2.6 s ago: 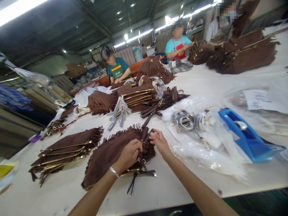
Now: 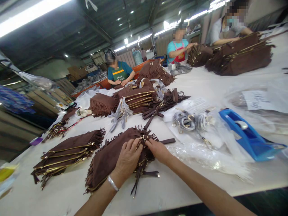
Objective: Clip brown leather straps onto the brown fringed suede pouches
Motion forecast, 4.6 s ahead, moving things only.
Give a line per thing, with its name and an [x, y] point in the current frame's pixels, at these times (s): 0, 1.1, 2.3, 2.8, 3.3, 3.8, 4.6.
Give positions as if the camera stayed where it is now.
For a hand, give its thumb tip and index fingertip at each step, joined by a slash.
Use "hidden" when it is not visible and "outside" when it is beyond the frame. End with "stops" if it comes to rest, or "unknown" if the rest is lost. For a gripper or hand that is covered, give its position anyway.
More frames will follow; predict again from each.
brown leather strap with gold clasp: hidden hidden hidden [150, 114] [151, 126] [157, 132] [135, 160]
left hand: [140, 153]/[145, 147] [137, 158]/[142, 150] [141, 156]/[142, 154] unknown
right hand: [149, 147]/[145, 146] [146, 158]/[141, 154] [148, 154]/[142, 154] [155, 115]/[156, 110] [165, 131]/[162, 133] [154, 121]/[155, 121] [145, 151]/[146, 151]

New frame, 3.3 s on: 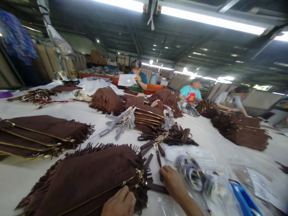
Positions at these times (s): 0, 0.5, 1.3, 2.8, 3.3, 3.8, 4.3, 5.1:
brown leather strap with gold clasp: [160, 163] [161, 172] [143, 207] [140, 205] outside [151, 196] [147, 205] [147, 205]
left hand: [131, 199]/[132, 202] [132, 201]/[134, 204] [132, 207]/[133, 210] [133, 204]/[130, 214] [136, 210]/[134, 208] [129, 199]/[135, 191] [129, 202]/[135, 206] [129, 208]/[137, 202]
right hand: [166, 173]/[161, 173] [156, 152]/[156, 152] [142, 201]/[141, 198] [141, 200]/[137, 195] [144, 214]/[141, 206] [148, 173]/[146, 168] outside/[133, 210] [141, 195]/[138, 195]

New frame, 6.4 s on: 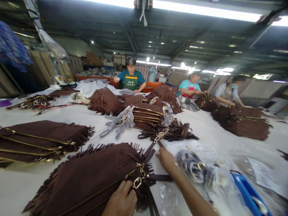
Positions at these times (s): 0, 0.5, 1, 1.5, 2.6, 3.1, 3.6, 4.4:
brown leather strap with gold clasp: [165, 160] [175, 166] [145, 202] [143, 204] [143, 203] [154, 207] [149, 173] [159, 167]
stack of brown fringed suede pouches: [92, 179] [92, 179] [92, 179] [92, 179] [92, 179] [92, 179] [95, 175] [97, 172]
left hand: [132, 194]/[135, 200] [135, 198]/[136, 205] [136, 202]/[136, 207] [136, 199]/[136, 206] [137, 198]/[137, 204] [137, 213]/[143, 197] [130, 193]/[138, 185] [127, 191]/[135, 182]
right hand: [159, 154]/[159, 153] [168, 163]/[169, 165] [144, 196]/[141, 194] [144, 194]/[141, 195] [143, 197]/[140, 198] [150, 206]/[146, 199] [141, 171]/[140, 169] [151, 189]/[152, 185]

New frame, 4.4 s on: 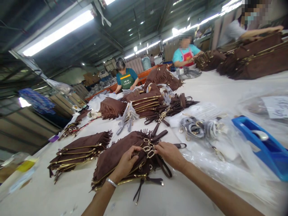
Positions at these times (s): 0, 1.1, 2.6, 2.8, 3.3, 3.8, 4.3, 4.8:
brown leather strap with gold clasp: [158, 137] [160, 142] stops
brown leather strap with gold clasp: [156, 128] [156, 128] [158, 126] [161, 137] [162, 188] [160, 186] [159, 189] [159, 188]
left hand: [137, 157]/[141, 151] [143, 156]/[147, 160] [151, 162]/[150, 162] [145, 163]/[149, 165] stops
right hand: [155, 152]/[156, 150] [152, 170]/[149, 165] [153, 116]/[154, 119] [156, 124]/[156, 128] [151, 161]/[152, 167] stops

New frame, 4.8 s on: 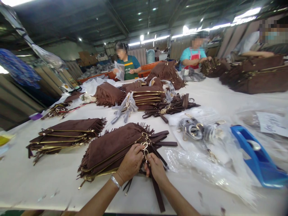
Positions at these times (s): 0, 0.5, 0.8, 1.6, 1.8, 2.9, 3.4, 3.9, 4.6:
brown leather strap with gold clasp: [154, 182] [157, 184] [169, 184] [156, 151] stops
left hand: [143, 156]/[145, 159] [144, 156]/[146, 159] [144, 159]/[148, 158] [139, 150]/[142, 153] [137, 149]/[142, 153] [141, 146]/[143, 148] [141, 146]/[144, 146] [142, 146]/[144, 147] [148, 161]/[146, 148]
right hand: [148, 154]/[147, 161] [148, 158]/[147, 166] [149, 161]/[150, 163] [157, 139]/[156, 139] [149, 162]/[144, 159] [150, 157]/[146, 156] [149, 153]/[145, 153] [145, 153]/[144, 152] [147, 152]/[146, 148]

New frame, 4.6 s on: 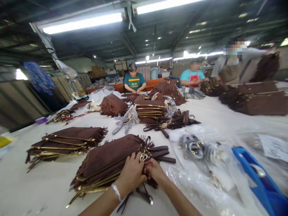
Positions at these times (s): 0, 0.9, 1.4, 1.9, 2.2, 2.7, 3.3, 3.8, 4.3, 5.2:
brown leather strap with gold clasp: [165, 133] [165, 133] [160, 139] [165, 146] [169, 148] [163, 143] [156, 169] outside outside outside
right hand: [146, 167]/[146, 163] [150, 129]/[148, 121] [164, 143]/[155, 143] [155, 131]/[156, 129] [158, 134]/[158, 132] [155, 137]/[157, 135] [150, 166]/[148, 169] [180, 207]/[173, 184] [198, 215]/[189, 188] outside/[234, 207]

